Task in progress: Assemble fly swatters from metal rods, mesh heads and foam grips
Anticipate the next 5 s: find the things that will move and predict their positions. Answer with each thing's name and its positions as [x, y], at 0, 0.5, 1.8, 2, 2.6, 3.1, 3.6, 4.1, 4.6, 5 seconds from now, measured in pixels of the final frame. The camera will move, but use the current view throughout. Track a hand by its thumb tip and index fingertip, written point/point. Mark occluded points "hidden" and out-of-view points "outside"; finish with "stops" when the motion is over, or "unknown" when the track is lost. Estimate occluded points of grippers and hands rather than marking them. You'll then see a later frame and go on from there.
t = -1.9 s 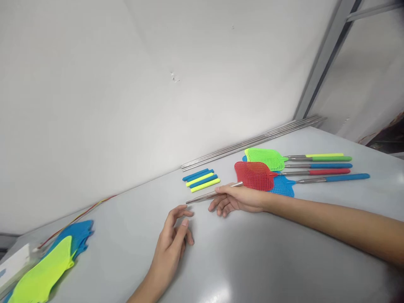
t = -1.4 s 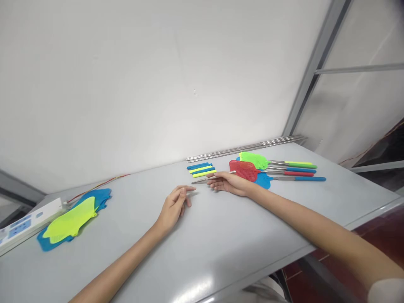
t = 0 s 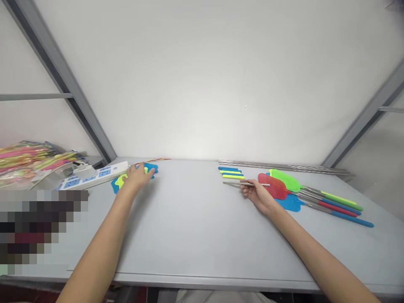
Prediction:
neon yellow mesh swatter head: [130, 177] [140, 178] [203, 171] [204, 172] [205, 173] [207, 167] stops
left hand: [154, 170]/[145, 164] [152, 176]/[139, 171] [200, 179]/[198, 169] [201, 180]/[199, 171] [200, 178]/[199, 171] [204, 181]/[210, 174] [201, 177]/[207, 172] [201, 178]/[208, 174] [203, 179]/[210, 174] [207, 181]/[208, 173]
right hand: [247, 181]/[242, 181] [247, 181]/[241, 181] [253, 178]/[246, 178] [253, 178]/[246, 179] [252, 179]/[245, 179] [252, 180]/[245, 178] [253, 181]/[247, 179] [255, 182]/[249, 179] stops

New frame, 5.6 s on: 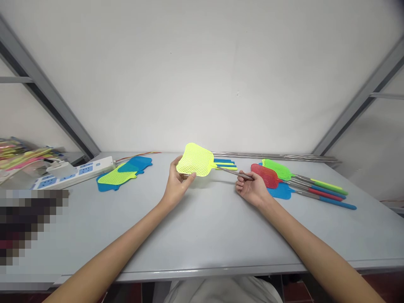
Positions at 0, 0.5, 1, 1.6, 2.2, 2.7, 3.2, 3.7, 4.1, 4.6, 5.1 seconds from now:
metal rod: [235, 173] [236, 178] [243, 179] [243, 180] [245, 181] [245, 182] [245, 178] [244, 179] [243, 178] [249, 176] [255, 179]
neon yellow mesh swatter head: [196, 161] [193, 176] [197, 185] [198, 189] [199, 192] [199, 192] [200, 191] [200, 190] [197, 188] [208, 188] [220, 209]
left hand: [196, 174]/[184, 156] [191, 168]/[189, 164] [200, 178]/[205, 175] [202, 180]/[205, 178] [203, 182]/[206, 181] [204, 184]/[207, 182] [204, 181]/[207, 181] [204, 181]/[207, 183] [202, 178]/[205, 178] [207, 191]/[215, 186] [213, 210]/[230, 202]
right hand: [245, 175]/[242, 172] [246, 176]/[242, 174] [248, 174]/[243, 172] [247, 175]/[240, 173] [246, 176]/[239, 174] [246, 176]/[238, 174] [247, 171]/[237, 171] [247, 168]/[238, 173] [244, 169]/[235, 177] [246, 168]/[244, 176] [251, 168]/[253, 179]

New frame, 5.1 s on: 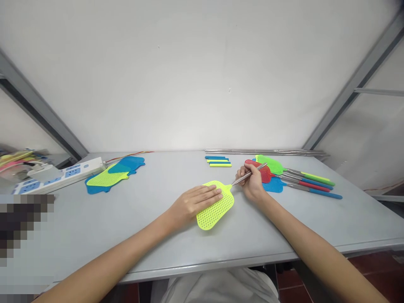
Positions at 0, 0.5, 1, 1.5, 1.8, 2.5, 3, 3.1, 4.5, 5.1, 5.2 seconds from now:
metal rod: [248, 175] [252, 180] [253, 181] [252, 181] [251, 181] [251, 173] [244, 170] [243, 169] [209, 172] [203, 185] [204, 185]
neon yellow mesh swatter head: [215, 205] [220, 217] [218, 217] [214, 212] [212, 212] [207, 185] [201, 171] [197, 169] [165, 168] [153, 166] [152, 167]
left hand: [208, 206]/[224, 198] [217, 219]/[233, 210] [215, 224]/[232, 210] [213, 222]/[227, 204] [212, 222]/[225, 204] [203, 189]/[208, 186] [189, 173]/[189, 174] [186, 171]/[186, 171] [186, 168]/[192, 165] [184, 171]/[192, 174] [187, 172]/[194, 176]
right hand: [245, 164]/[246, 175] [249, 169]/[251, 182] [248, 169]/[250, 183] [246, 170]/[249, 184] [246, 170]/[247, 184] [251, 162]/[248, 172] [261, 162]/[259, 167] [260, 162]/[259, 167] [230, 169]/[223, 171] [217, 188]/[211, 188] [217, 189]/[211, 188]

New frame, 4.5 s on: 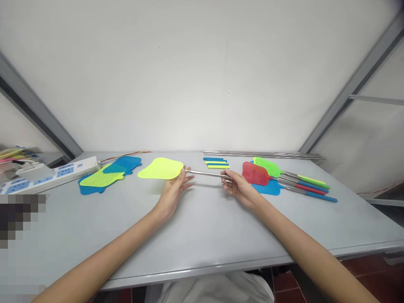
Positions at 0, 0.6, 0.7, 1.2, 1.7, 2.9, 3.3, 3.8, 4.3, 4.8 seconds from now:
metal rod: [208, 174] [201, 187] [202, 187] [200, 188] [199, 187] [199, 187] [180, 171] [182, 173] [182, 174] [188, 179]
neon yellow mesh swatter head: [162, 169] [150, 167] [149, 168] [147, 173] [146, 174] [144, 170] [117, 174] [121, 172] [120, 168] [135, 171]
neon yellow foam grip: [218, 167] [218, 167] [218, 167] [218, 167] [217, 169] [215, 183] [217, 175] [218, 175] [217, 179] [213, 183]
left hand: [185, 170]/[190, 167] [183, 172]/[190, 175] [185, 174]/[192, 177] [194, 178]/[201, 181] [193, 178]/[200, 181] [192, 177]/[197, 180] [169, 165]/[176, 164] [170, 168]/[176, 166] [170, 166]/[176, 167] [188, 173]/[194, 173]
right hand: [228, 171]/[222, 173] [215, 191]/[209, 190] [215, 191]/[210, 190] [224, 175]/[218, 176] [227, 172]/[224, 172] [223, 184]/[222, 185] [224, 177]/[221, 178] [226, 174]/[225, 178] [226, 177]/[227, 183] [221, 181]/[215, 189]

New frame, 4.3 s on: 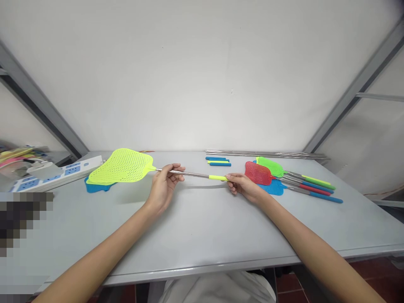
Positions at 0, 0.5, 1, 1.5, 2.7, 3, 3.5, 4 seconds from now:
metal rod: [184, 173] [191, 178] [192, 191] [192, 194] [192, 195] [192, 195] [192, 195] [194, 184]
neon yellow mesh swatter head: [124, 167] [138, 170] [126, 203] [128, 207] [131, 211] [131, 211] [132, 212] [139, 185]
neon yellow foam grip: [219, 178] [215, 183] [216, 188] [215, 190] [215, 190] [215, 190] [215, 190] [217, 184]
left hand: [173, 165]/[179, 166] [191, 172]/[197, 172] [201, 183]/[210, 186] [202, 187]/[210, 190] [203, 188]/[205, 202] stops
right hand: [228, 176]/[229, 183] [223, 180]/[217, 188] [222, 184]/[221, 193] [221, 189]/[219, 196] [220, 189]/[220, 196] [221, 188]/[220, 196] [221, 188]/[220, 195] [223, 183]/[220, 190]

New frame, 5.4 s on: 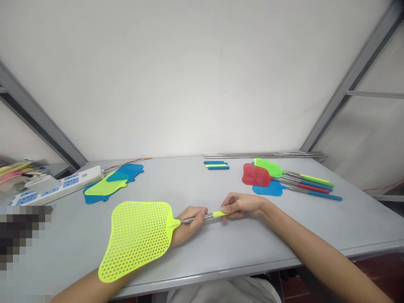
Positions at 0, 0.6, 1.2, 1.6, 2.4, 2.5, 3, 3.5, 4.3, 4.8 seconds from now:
metal rod: [199, 218] [194, 202] [199, 181] [200, 192] [193, 203] [194, 203] [196, 205] [198, 207] stops
neon yellow mesh swatter head: [138, 237] [140, 201] [167, 160] [161, 178] [155, 203] [156, 204] [159, 198] [158, 203] [155, 207] [156, 207]
neon yellow foam grip: [222, 213] [217, 205] [219, 195] [215, 196] [215, 207] [215, 207] [211, 205] [211, 207] stops
left hand: [207, 210]/[197, 224] [200, 194]/[196, 212] [202, 196]/[210, 186] [201, 195]/[200, 196] [194, 211]/[201, 213] [194, 212]/[201, 213] [211, 206]/[199, 209] [214, 211]/[195, 217] [210, 211]/[197, 219] [211, 211]/[197, 218]
right hand: [222, 213]/[224, 223] [217, 201]/[219, 214] [217, 190]/[215, 200] [215, 196]/[215, 204] [215, 205]/[214, 216] [215, 205]/[214, 215] [213, 203]/[213, 212] [212, 206]/[217, 216] stops

